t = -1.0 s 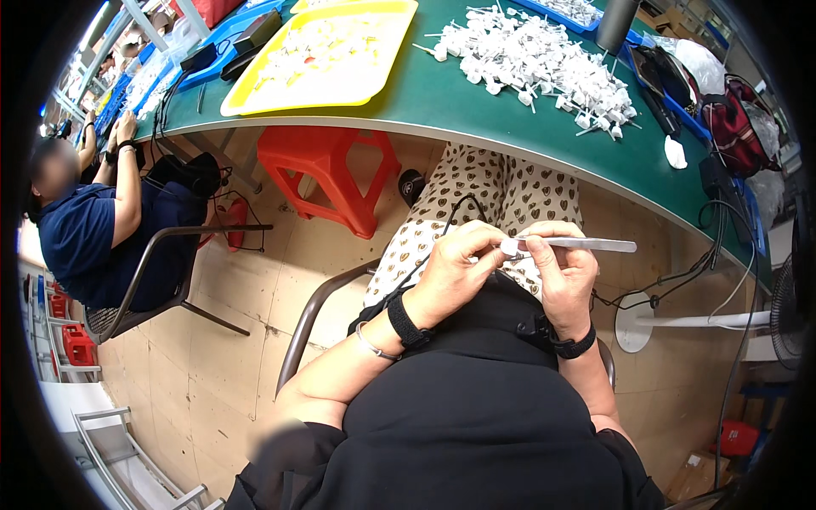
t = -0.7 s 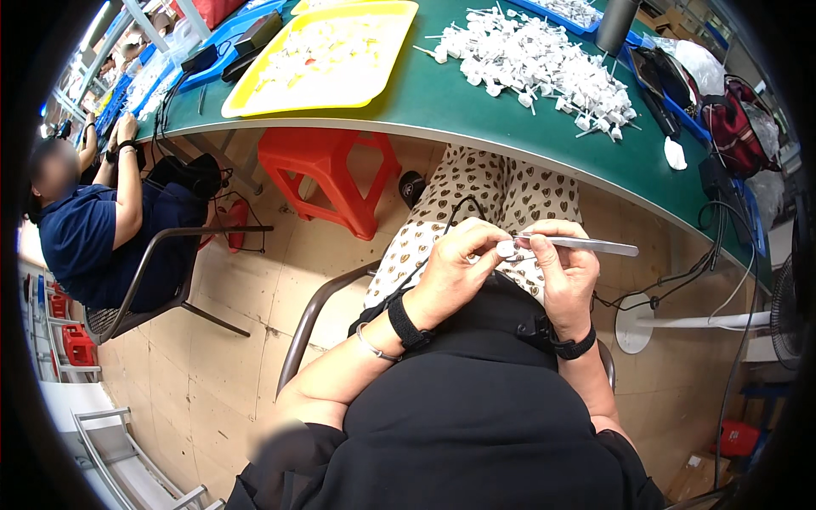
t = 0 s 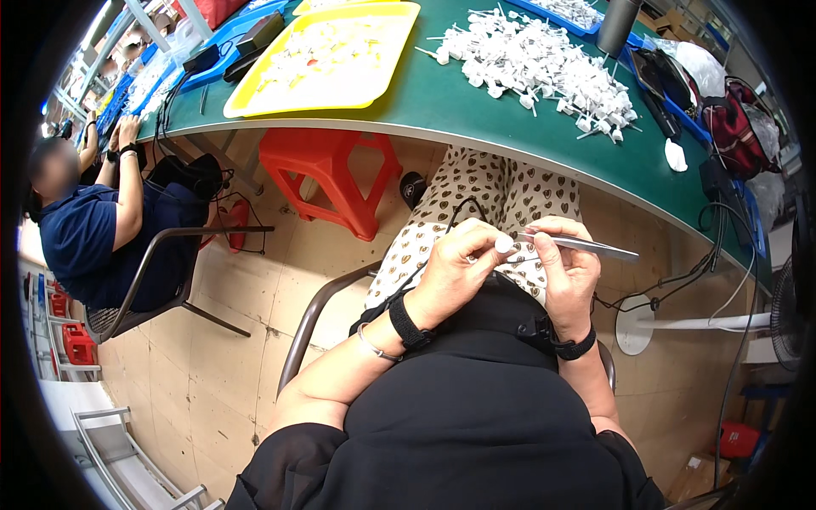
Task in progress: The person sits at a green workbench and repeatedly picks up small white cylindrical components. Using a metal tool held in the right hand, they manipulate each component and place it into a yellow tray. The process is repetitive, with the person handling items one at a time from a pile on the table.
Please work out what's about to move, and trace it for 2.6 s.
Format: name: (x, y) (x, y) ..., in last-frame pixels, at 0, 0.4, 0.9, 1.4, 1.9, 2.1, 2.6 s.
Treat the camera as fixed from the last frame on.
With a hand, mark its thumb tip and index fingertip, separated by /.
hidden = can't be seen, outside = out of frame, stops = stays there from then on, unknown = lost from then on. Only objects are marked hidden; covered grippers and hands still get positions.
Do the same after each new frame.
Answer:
metal tweezers: (580, 245) (535, 246) (538, 253) (543, 248) (555, 235) (556, 234) (537, 249)
right hand: (537, 237)/(539, 226) (512, 254)/(519, 226) (498, 260)/(510, 240) (508, 255)/(509, 247) (528, 237)/(516, 236) (527, 238)/(518, 231) (510, 248)/(512, 242)

